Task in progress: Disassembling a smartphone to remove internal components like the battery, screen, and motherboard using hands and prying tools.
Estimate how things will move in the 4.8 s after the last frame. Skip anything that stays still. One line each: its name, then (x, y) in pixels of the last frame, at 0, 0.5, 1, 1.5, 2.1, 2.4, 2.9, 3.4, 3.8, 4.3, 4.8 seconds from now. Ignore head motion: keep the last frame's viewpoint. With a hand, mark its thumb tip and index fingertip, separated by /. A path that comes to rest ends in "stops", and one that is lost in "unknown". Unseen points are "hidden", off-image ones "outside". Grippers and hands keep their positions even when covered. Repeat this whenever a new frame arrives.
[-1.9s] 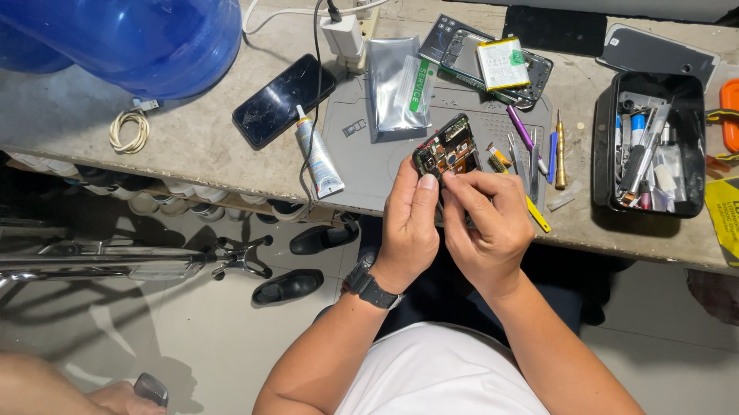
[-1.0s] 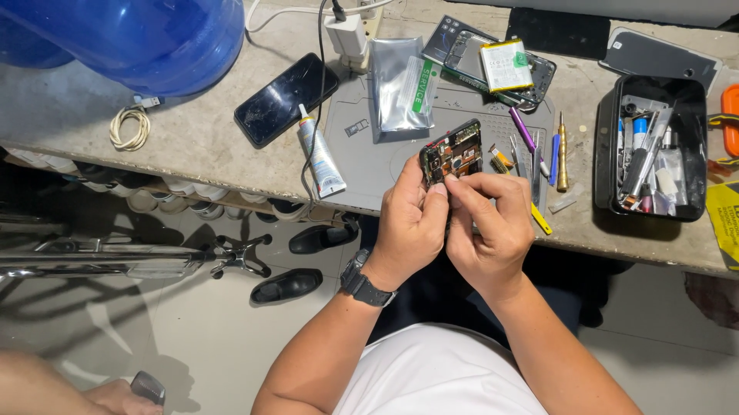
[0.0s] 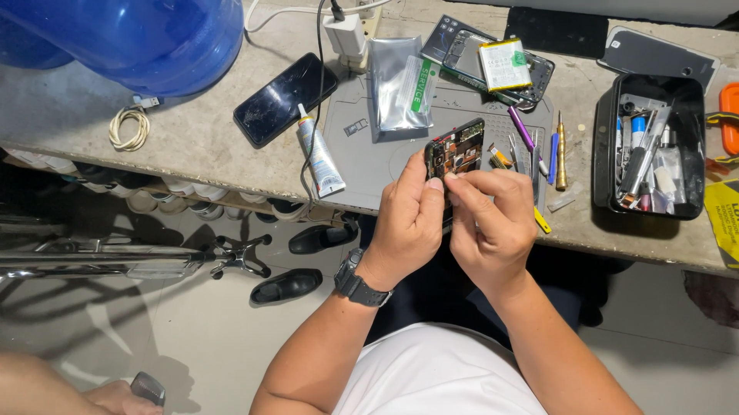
opened smartphone with exposed circuit board: (456, 164) (443, 184) (449, 190) (452, 189) (448, 191) (447, 194) (446, 193) (447, 192) (442, 181) (453, 175) (458, 179)
left hand: (426, 182)/(445, 150) (427, 173)/(439, 141) (439, 176)/(445, 153) (443, 174)/(448, 154) (438, 176)/(443, 157) (438, 179)/(443, 160) (440, 184)/(443, 159) (444, 183)/(441, 155) (430, 162)/(437, 141) (439, 177)/(452, 158) (441, 181)/(456, 164)
right hand: (463, 186)/(449, 179) (484, 178)/(481, 158) (479, 177)/(484, 151) (481, 176)/(488, 150) (475, 180)/(481, 154) (475, 181)/(481, 155) (474, 181)/(480, 157) (476, 182)/(481, 158) (465, 181)/(476, 167) (463, 180)/(485, 156) (464, 181)/(486, 156)

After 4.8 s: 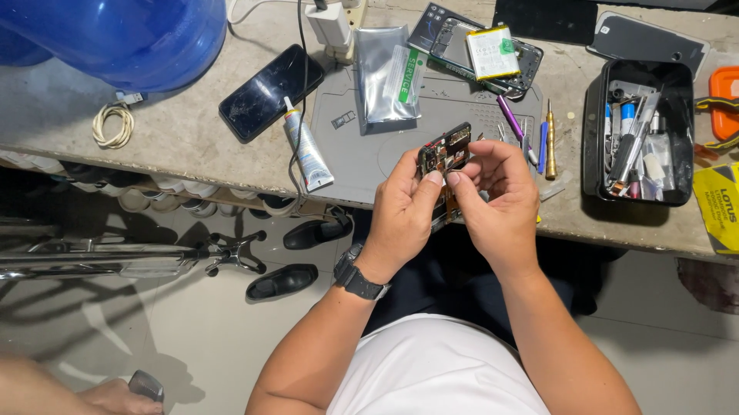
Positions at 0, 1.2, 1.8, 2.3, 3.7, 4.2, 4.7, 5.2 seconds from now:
opened smartphone with exposed circuit board: (446, 171) (432, 189) (432, 191) (435, 189) (428, 174) stops
left hand: (429, 172)/(444, 155) (411, 165)/(428, 151) (404, 163)/(421, 153) (417, 154)/(436, 153) (421, 196)/(416, 125) (421, 183)/(415, 129) (420, 178)/(419, 134) (418, 178)/(420, 137)
right hand: (453, 172)/(474, 146) (450, 187)/(449, 189) (452, 192)/(451, 193) (443, 184)/(438, 180) (451, 194)/(435, 199) (445, 197)/(427, 191) (445, 199)/(423, 184) (445, 198)/(419, 182)

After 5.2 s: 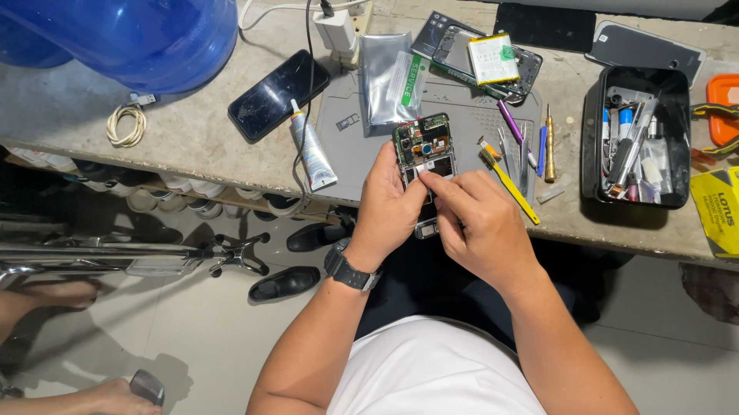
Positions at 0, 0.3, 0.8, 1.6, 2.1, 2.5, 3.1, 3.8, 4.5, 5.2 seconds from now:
opened smartphone with exposed circuit board: (428, 175) (429, 175) (428, 175) (424, 175) (419, 164) (415, 159) (407, 158) (418, 157) (425, 152) (443, 149)
white phone battery with yellow edges: (493, 59) (493, 59) (493, 59) (493, 59) (493, 59) (493, 59) (494, 53) (478, 51) (501, 75) (491, 142)
left hand: (421, 178)/(423, 138) (419, 179)/(423, 139) (415, 180)/(422, 141) (426, 187)/(411, 132) (425, 172)/(418, 145) (430, 183)/(418, 141) (418, 184)/(413, 141) (434, 188)/(425, 142) (448, 185)/(433, 142) (464, 187)/(449, 143)
right hand: (446, 197)/(422, 180) (445, 198)/(420, 181) (445, 199)/(417, 178) (446, 199)/(434, 194) (446, 199)/(435, 193) (452, 193)/(433, 190) (485, 61)/(519, 24) (473, 65)/(497, 46) (485, 87)/(512, 48) (491, 139)/(505, 99)

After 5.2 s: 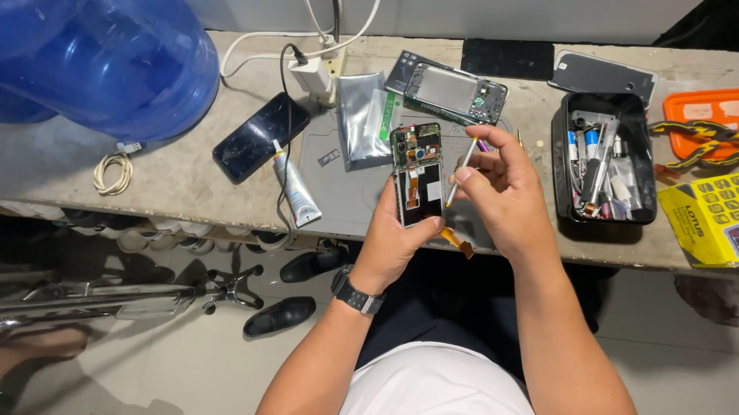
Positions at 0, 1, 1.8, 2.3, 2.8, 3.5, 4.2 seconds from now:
opened smartphone with exposed circuit board: (419, 179) (414, 181) (418, 189) (412, 185) (410, 183) (397, 179) (394, 180)
white phone battery with yellow edges: (462, 172) (428, 199) (422, 209) (420, 206) (415, 207) (423, 210) (411, 205)
left hand: (442, 214)/(424, 172) (415, 212)/(406, 155) (402, 205)/(406, 162) (403, 211)/(400, 162) (389, 205)/(394, 172) (379, 198)/(376, 166) (378, 204)/(377, 172)
right hand: (462, 168)/(473, 129) (410, 206)/(422, 167) (411, 216)/(427, 175) (407, 221)/(452, 169) (403, 219)/(434, 170) (405, 224)/(446, 175) (402, 221)/(429, 174)

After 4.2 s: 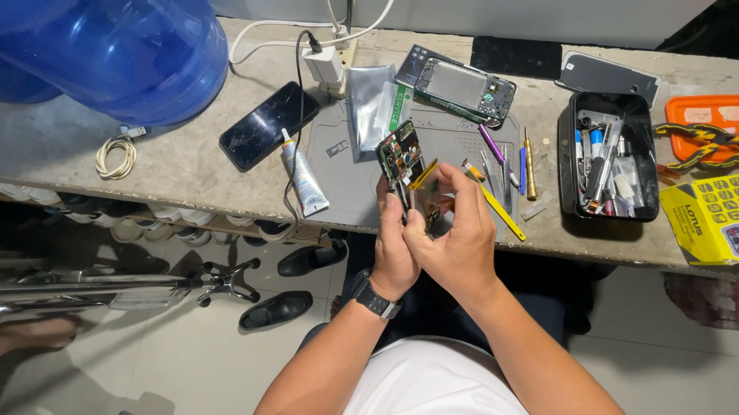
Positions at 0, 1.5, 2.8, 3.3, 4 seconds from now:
white phone battery with yellow edges: (426, 196) (437, 196) (431, 207) (431, 206) (423, 211)
left hand: (390, 196)/(388, 165) (423, 218)/(401, 161) (432, 223)/(421, 162) (425, 225)/(434, 174) (382, 189)/(409, 157)
right hand: (415, 212)/(444, 166) (435, 207)/(456, 160) (422, 225)/(429, 168) (425, 225)/(429, 168) (413, 224)/(419, 172)

